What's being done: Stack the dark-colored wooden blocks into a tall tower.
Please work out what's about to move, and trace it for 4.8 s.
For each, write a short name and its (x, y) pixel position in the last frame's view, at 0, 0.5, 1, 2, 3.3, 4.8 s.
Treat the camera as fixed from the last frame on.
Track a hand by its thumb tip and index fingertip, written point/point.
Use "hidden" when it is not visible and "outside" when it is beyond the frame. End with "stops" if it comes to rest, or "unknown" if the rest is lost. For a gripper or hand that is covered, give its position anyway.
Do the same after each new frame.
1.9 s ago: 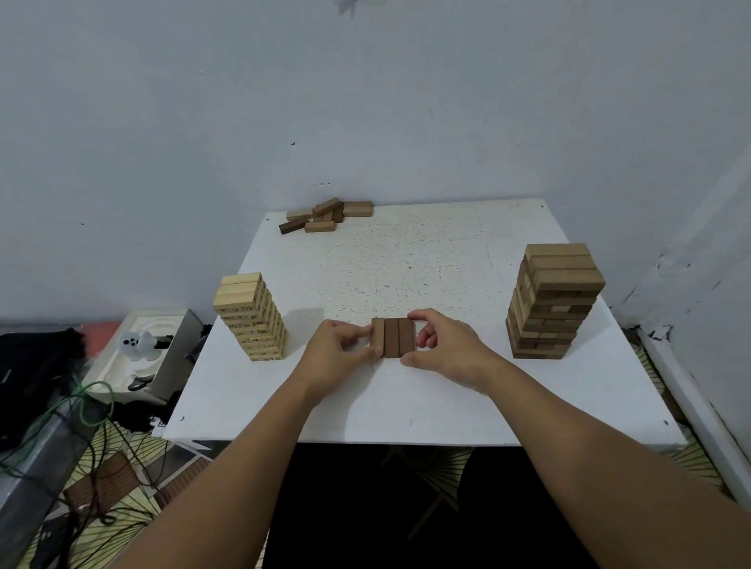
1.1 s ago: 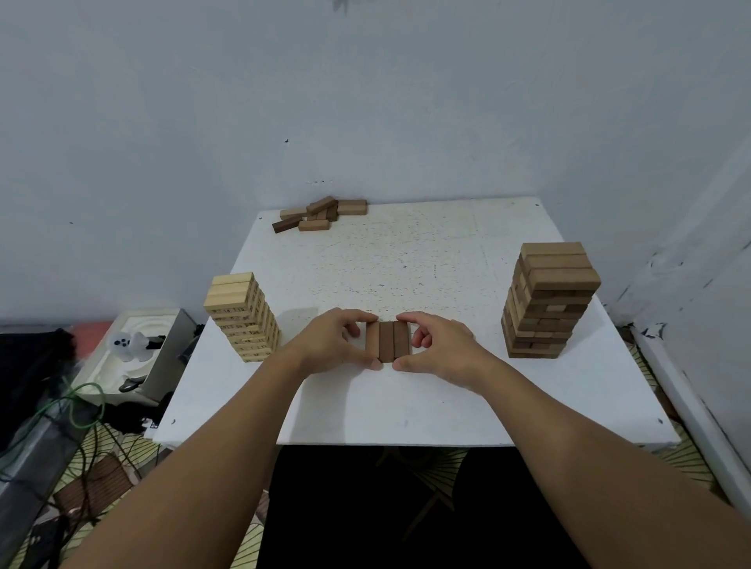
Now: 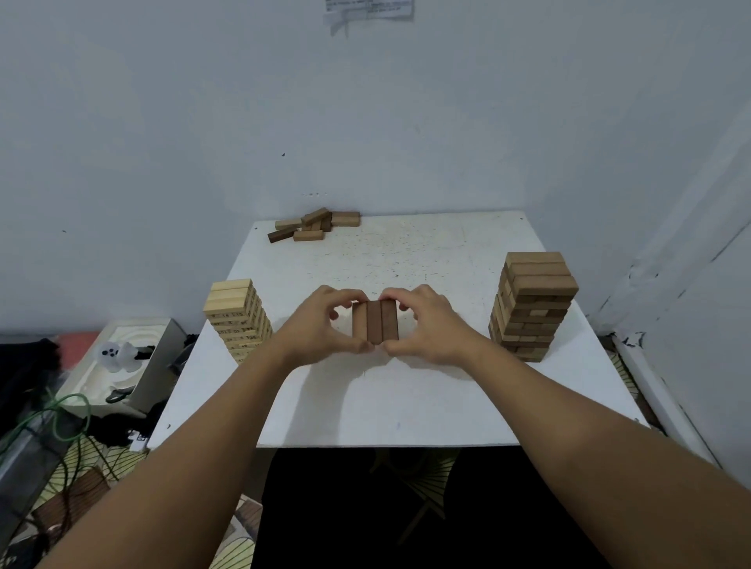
set of three dark wooden blocks: (375, 321) (401, 240) (525, 240) (544, 263) stops
left hand: (371, 348)/(371, 302) (398, 273)/(394, 219) (523, 270)/(517, 220) (544, 285)/(533, 248) (507, 288)/(481, 224) (272, 241)/(281, 219)
right hand: (379, 345)/(375, 299) (413, 265)/(403, 207) (539, 264)/(533, 209) (555, 284)/(547, 241) (568, 235)/(550, 216) (319, 241)/(306, 216)

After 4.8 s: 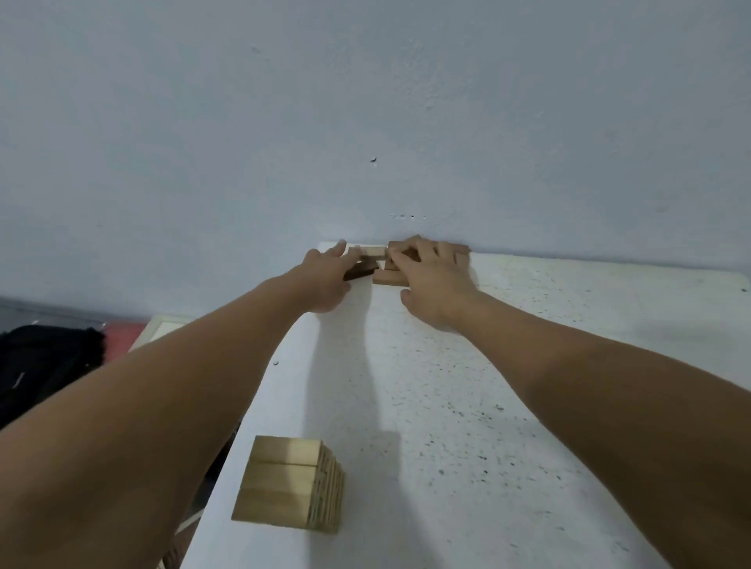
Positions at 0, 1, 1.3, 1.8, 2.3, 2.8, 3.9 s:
set of three mixed-tone wooden blocks: (370, 267) (376, 317) (392, 348) (470, 443) outside outside outside
left hand: (343, 282)/(357, 247) (375, 334)/(355, 310) (392, 361)/(368, 329) (469, 449)/(445, 415) outside/(478, 535) outside/(515, 534) outside/(518, 494)
right hand: (410, 291)/(394, 250) (425, 323)/(397, 313) (457, 359)/(419, 339) (522, 444)/(481, 413) outside/(549, 499) outside/(547, 506) outside/(570, 522)

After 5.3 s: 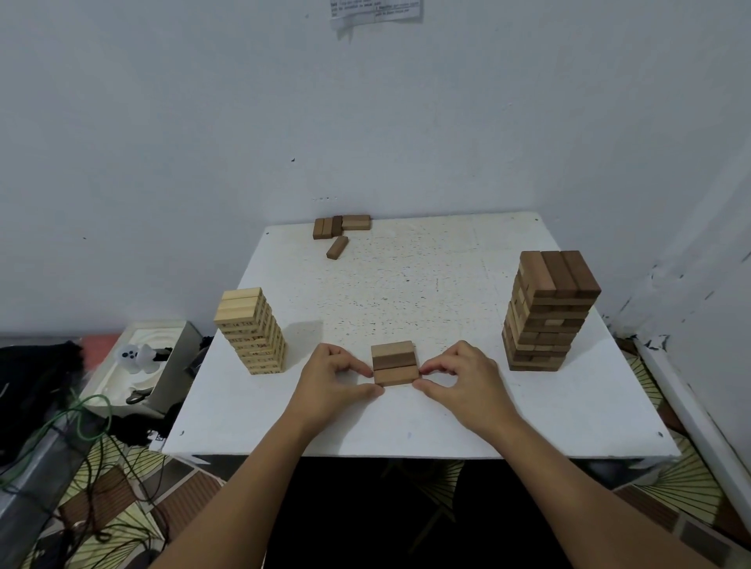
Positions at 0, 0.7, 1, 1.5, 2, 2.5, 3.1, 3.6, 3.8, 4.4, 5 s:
set of three mixed-tone wooden blocks: (394, 363) (395, 362) (392, 361) (391, 259) (537, 244) (565, 265) stops
left hand: (383, 391)/(373, 374) (386, 388)/(379, 338) (386, 387)/(382, 345) (379, 292)/(371, 237) (523, 268)/(513, 222) (548, 285)/(543, 243) (546, 219)/(508, 222) (529, 242)/(526, 242) (527, 242)/(527, 242) (553, 241)/(510, 229) (563, 292)/(542, 240)
right hand: (414, 379)/(418, 370) (412, 375)/(410, 323) (410, 376)/(397, 335) (415, 277)/(401, 225) (569, 264)/(548, 212) (592, 285)/(576, 237) (623, 232)/(604, 213) (622, 245)/(585, 228) (620, 246)/(582, 230) (626, 246)/(585, 230) (576, 290)/(566, 233)

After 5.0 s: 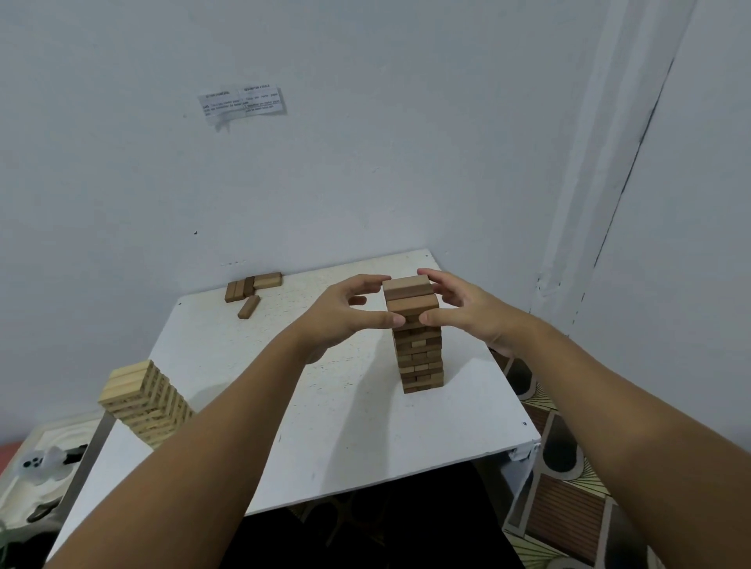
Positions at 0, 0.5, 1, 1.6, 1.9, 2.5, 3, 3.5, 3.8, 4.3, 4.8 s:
set of three brown wooden blocks: (266, 282) (266, 282) (266, 282) (266, 282) (261, 286) (264, 301) (281, 348) (294, 415) (294, 414) (295, 418) (293, 420)
left hand: (405, 319)/(393, 277) (391, 316)/(366, 268) (245, 325)/(251, 329) (242, 315)/(241, 298) (244, 315)/(245, 307) (246, 317)/(250, 316) (266, 363)/(269, 369) (284, 423)/(279, 427) (287, 443)/(268, 407) (286, 448)/(285, 397) (290, 446)/(288, 400)
right hand: (416, 315)/(414, 269) (428, 267)/(425, 244) (273, 270)/(258, 265) (279, 298)/(276, 284) (278, 288)/(272, 279) (279, 296)/(277, 295) (277, 353)/(289, 350) (299, 431)/(304, 405) (300, 443)/(305, 383) (296, 436)/(299, 395) (292, 438)/(295, 400)

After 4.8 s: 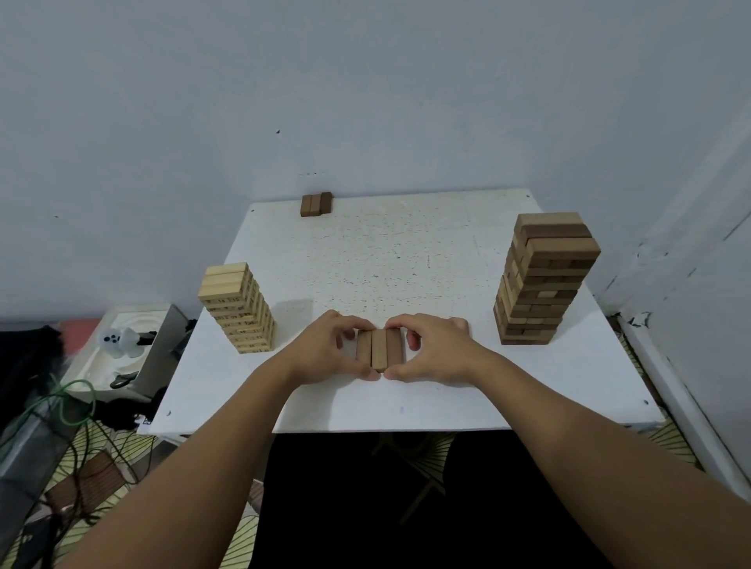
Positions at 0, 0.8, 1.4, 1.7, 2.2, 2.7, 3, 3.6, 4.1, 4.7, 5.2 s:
set of three brown wooden blocks: (379, 348) (387, 217) (547, 216) (564, 219) (559, 226) stops
set of three brown wooden blocks: (316, 204) (316, 204) (316, 204) (316, 204) (316, 204) (316, 204) (316, 204) (316, 204) (316, 204) (317, 202) (333, 212)
left hand: (379, 374)/(376, 328) (387, 254)/(383, 192) (551, 245)/(537, 189) (562, 242)/(550, 195) (564, 243)/(548, 203) (551, 257)/(538, 212) (553, 257)/(538, 213) (362, 232)/(360, 238) (327, 255)/(318, 244) (313, 216)/(313, 207) (322, 220)/(327, 216)
right hand: (384, 368)/(386, 329) (394, 246)/(391, 186) (560, 240)/(553, 178) (581, 243)/(564, 188) (573, 247)/(560, 201) (583, 254)/(566, 204) (583, 253)/(565, 203) (457, 154)/(438, 134) (371, 266)/(369, 244) (351, 217)/(330, 194) (339, 216)/(335, 215)

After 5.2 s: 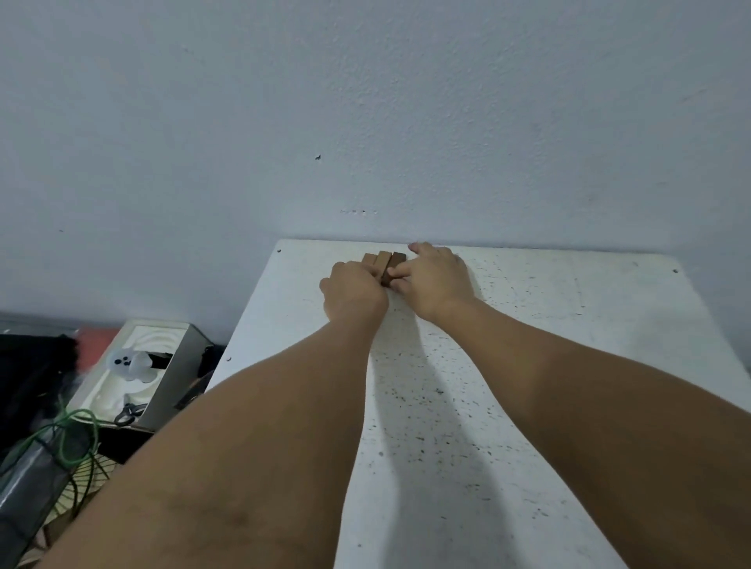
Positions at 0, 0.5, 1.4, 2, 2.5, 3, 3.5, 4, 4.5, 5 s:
set of three brown wooden blocks: (383, 265) (415, 347) outside outside outside outside stops
left hand: (368, 279)/(374, 271) (390, 358)/(400, 354) outside/(442, 534) outside/(430, 504) outside outside/(414, 565) outside/(408, 561) outside outside/(399, 509) outside/(423, 519)
right hand: (392, 279)/(386, 274) (427, 355)/(422, 354) outside/(491, 490) outside/(492, 519) outside/(502, 548) outside/(507, 509) outside/(478, 539) outside outside/(490, 516) outside/(465, 519)

